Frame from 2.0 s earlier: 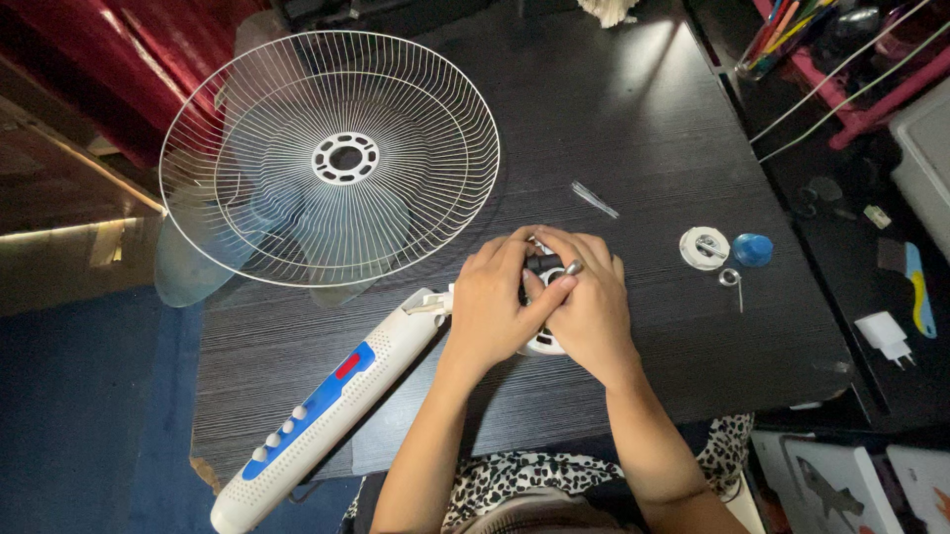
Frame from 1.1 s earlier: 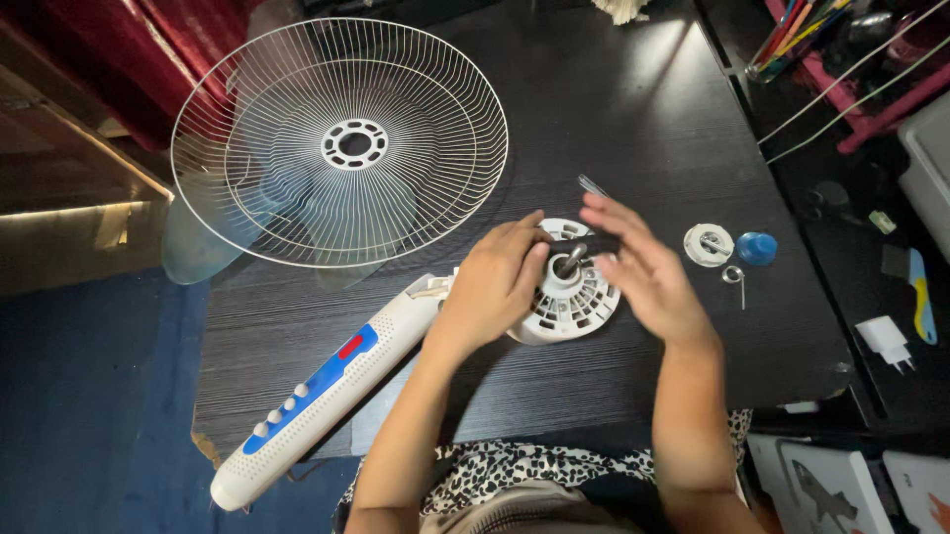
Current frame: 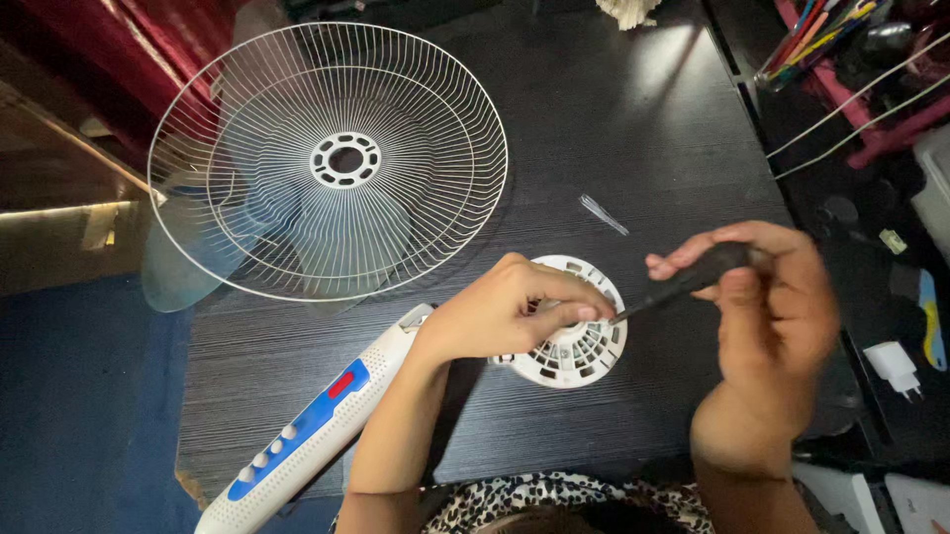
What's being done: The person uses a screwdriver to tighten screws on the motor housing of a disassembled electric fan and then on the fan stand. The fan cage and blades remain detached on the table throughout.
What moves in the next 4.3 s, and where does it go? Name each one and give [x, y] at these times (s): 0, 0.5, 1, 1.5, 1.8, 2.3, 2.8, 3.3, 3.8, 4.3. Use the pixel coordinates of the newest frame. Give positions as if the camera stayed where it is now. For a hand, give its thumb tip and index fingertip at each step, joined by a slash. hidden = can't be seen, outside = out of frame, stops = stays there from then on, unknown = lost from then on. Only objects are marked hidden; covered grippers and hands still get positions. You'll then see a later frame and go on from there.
black-handled screwdriver: [686, 282] [663, 274] [662, 281] [657, 290] [658, 304] [649, 296] [641, 288] [621, 312] [652, 296] [642, 287]
left hand: [597, 318]/[612, 314] [595, 316]/[607, 317] [597, 317]/[609, 318] [597, 318]/[609, 317] [596, 318]/[608, 316] [595, 317]/[610, 315] [622, 331]/[631, 292] [637, 338]/[615, 301] [632, 325]/[644, 282] [633, 324]/[645, 274]
right hand: [735, 259]/[723, 243] [684, 263]/[682, 242] [674, 273]/[689, 252] [649, 296]/[690, 266] [637, 308]/[699, 294] [641, 308]/[681, 276] [672, 287]/[646, 249] [634, 340]/[643, 303] [674, 289]/[667, 267] [638, 318]/[651, 284]

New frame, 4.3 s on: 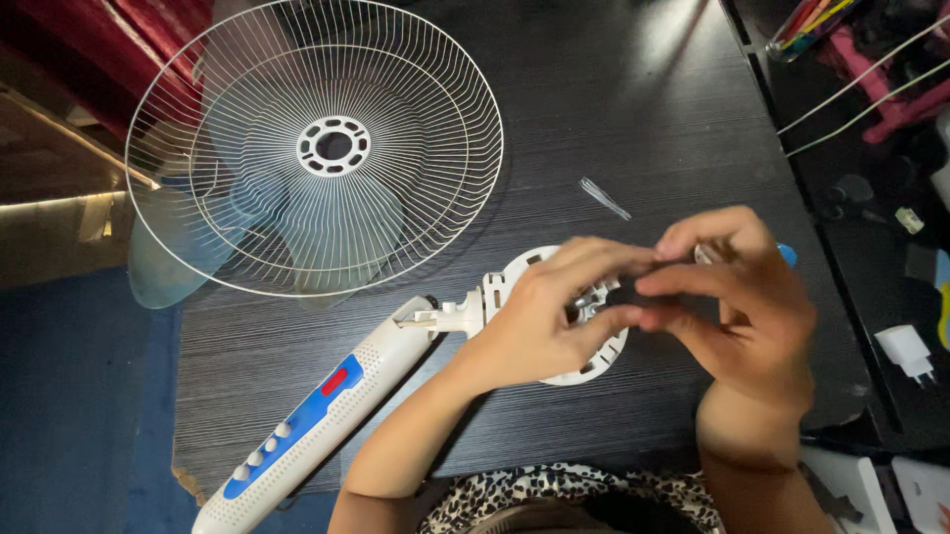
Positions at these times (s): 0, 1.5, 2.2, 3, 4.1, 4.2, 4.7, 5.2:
black-handled screwdriver: [641, 279] [413, 256] [412, 284] [421, 284] [422, 257] [434, 262] [466, 270] [491, 284]
left hand: [632, 318]/[644, 264] [460, 280]/[441, 239] [451, 309]/[434, 266] [457, 310]/[440, 264] [452, 299]/[392, 189] [463, 296]/[432, 203] [475, 306]/[477, 239] [492, 310]/[509, 249]
right hand: [636, 313]/[651, 276] [575, 313]/[593, 303] [555, 308]/[593, 321] [559, 306]/[586, 319] [700, 262]/[711, 256] [698, 262]/[708, 251] [701, 229]/[704, 224] [655, 335]/[654, 310]

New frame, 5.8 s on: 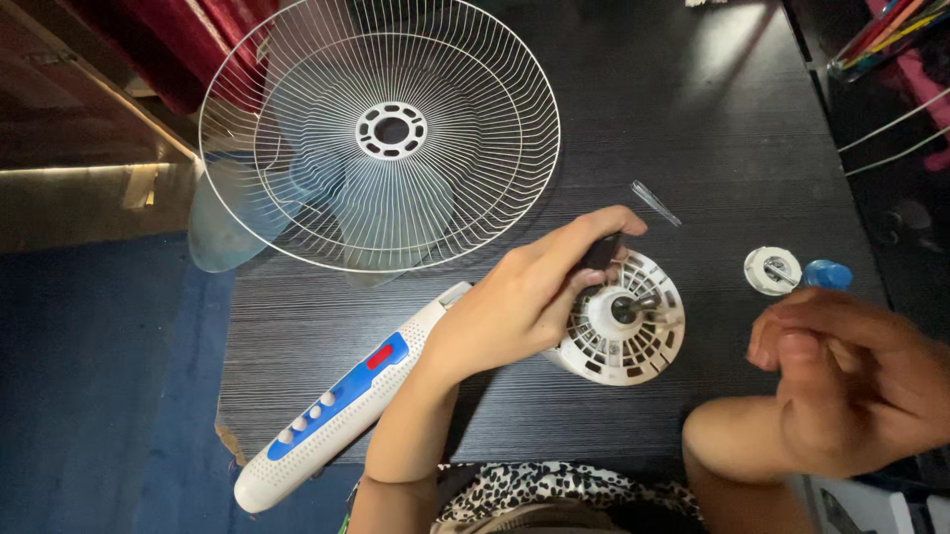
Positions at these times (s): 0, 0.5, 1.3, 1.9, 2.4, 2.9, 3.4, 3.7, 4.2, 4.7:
black-handled screwdriver: [600, 255] [607, 260] [614, 304] [628, 282] [628, 289] [670, 321] [682, 326] stops
left hand: [575, 281]/[636, 216] [583, 283]/[643, 217] [626, 335]/[648, 219] [606, 304]/[646, 202] [622, 321]/[649, 209] [651, 366]/[690, 250] [616, 345]/[708, 263] [638, 350]/[715, 265] [628, 348]/[715, 267] [624, 355]/[720, 275]
right hand: [794, 325]/[791, 311] [805, 322]/[799, 308] [628, 308]/[621, 286] [635, 305]/[662, 262] [627, 307]/[645, 270] [671, 333]/[700, 281] [677, 348]/[709, 297] [678, 353]/[715, 299] [677, 356]/[720, 300] [675, 361]/[722, 303]

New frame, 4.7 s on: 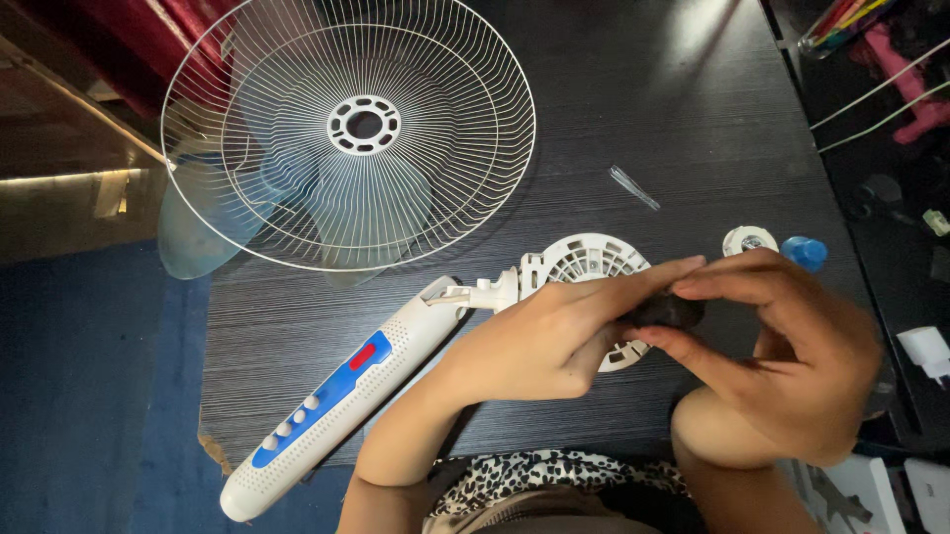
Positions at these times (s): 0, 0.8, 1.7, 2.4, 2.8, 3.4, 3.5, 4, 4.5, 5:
left hand: [603, 339]/[693, 253] [601, 335]/[686, 263] [609, 341]/[687, 253] [605, 335]/[684, 247] [606, 333]/[688, 250] [586, 356]/[667, 273] [605, 334]/[677, 258] [614, 337]/[676, 279] [619, 341]/[663, 287] [617, 343]/[657, 288]
right hand: [654, 343]/[698, 282] [643, 337]/[686, 286] [634, 342]/[675, 291] [644, 337]/[674, 279] [644, 336]/[681, 278] [627, 325]/[684, 292] [637, 330]/[680, 291] [655, 351]/[684, 293] [657, 349]/[680, 293] [653, 351]/[676, 288]

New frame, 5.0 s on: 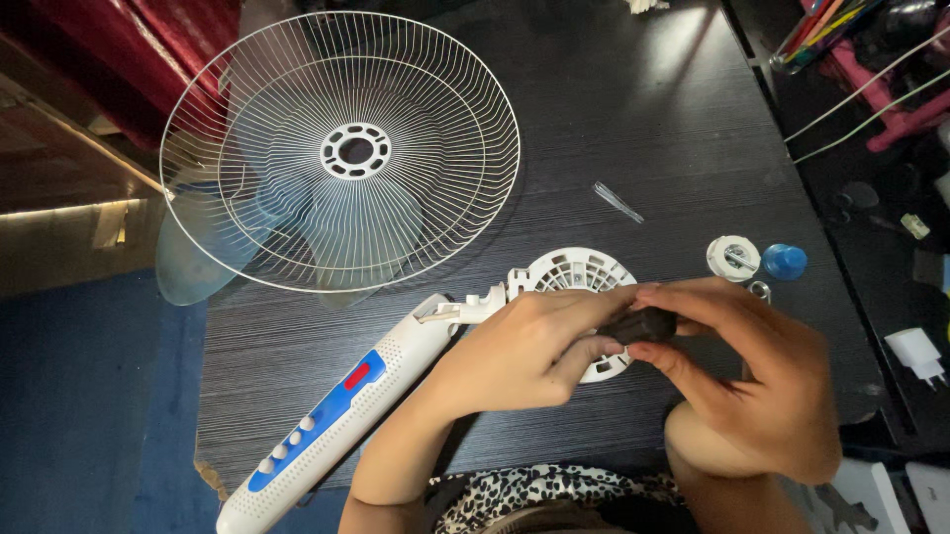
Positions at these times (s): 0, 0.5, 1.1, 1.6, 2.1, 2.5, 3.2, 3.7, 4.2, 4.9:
black-handled screwdriver: [640, 326] [639, 323] [642, 317] [645, 319] [652, 325] [631, 329] [622, 330] [611, 330] [598, 342] [630, 331]
left hand: [599, 349]/[634, 294] [598, 350]/[637, 299] [585, 339]/[635, 283] [579, 346]/[643, 285] [565, 359]/[650, 299] [613, 355]/[633, 292] [634, 356]/[619, 310] [620, 362]/[631, 306] [627, 360]/[609, 323] [628, 369]/[622, 313]
right hand: [633, 355]/[650, 293] [629, 350]/[651, 295] [630, 340]/[653, 285] [629, 346]/[668, 294] [628, 343]/[679, 305] [644, 345]/[633, 307] [648, 363]/[637, 341] [641, 352]/[629, 315] [615, 397]/[628, 329] [642, 357]/[629, 294]

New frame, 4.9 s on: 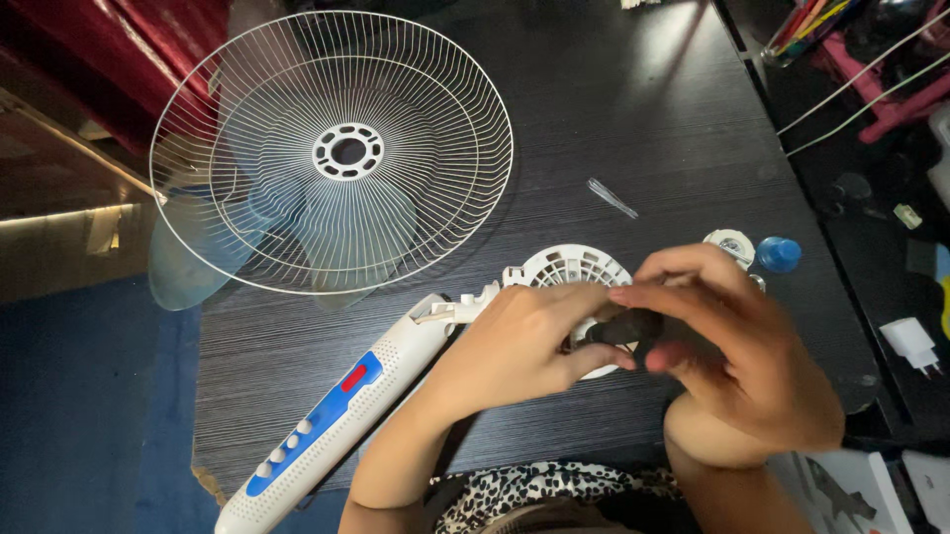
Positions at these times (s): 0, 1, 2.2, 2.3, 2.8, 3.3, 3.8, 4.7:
black-handled screwdriver: [626, 328] [624, 327] [527, 282] [526, 287] [522, 287] [545, 277] [553, 274] [530, 279]
left hand: [626, 366]/[619, 310] [626, 358]/[616, 317] [537, 321]/[515, 269] [533, 323]/[518, 270] [535, 324]/[520, 278] [559, 315]/[541, 269] [563, 311]/[551, 265] [538, 317]/[517, 265]
right hand: [640, 354]/[625, 291] [636, 378]/[637, 342] [578, 343]/[596, 344] [583, 343]/[591, 334] [592, 341]/[608, 333] [773, 236]/[785, 230] [737, 245]/[748, 242] [718, 240]/[725, 242]

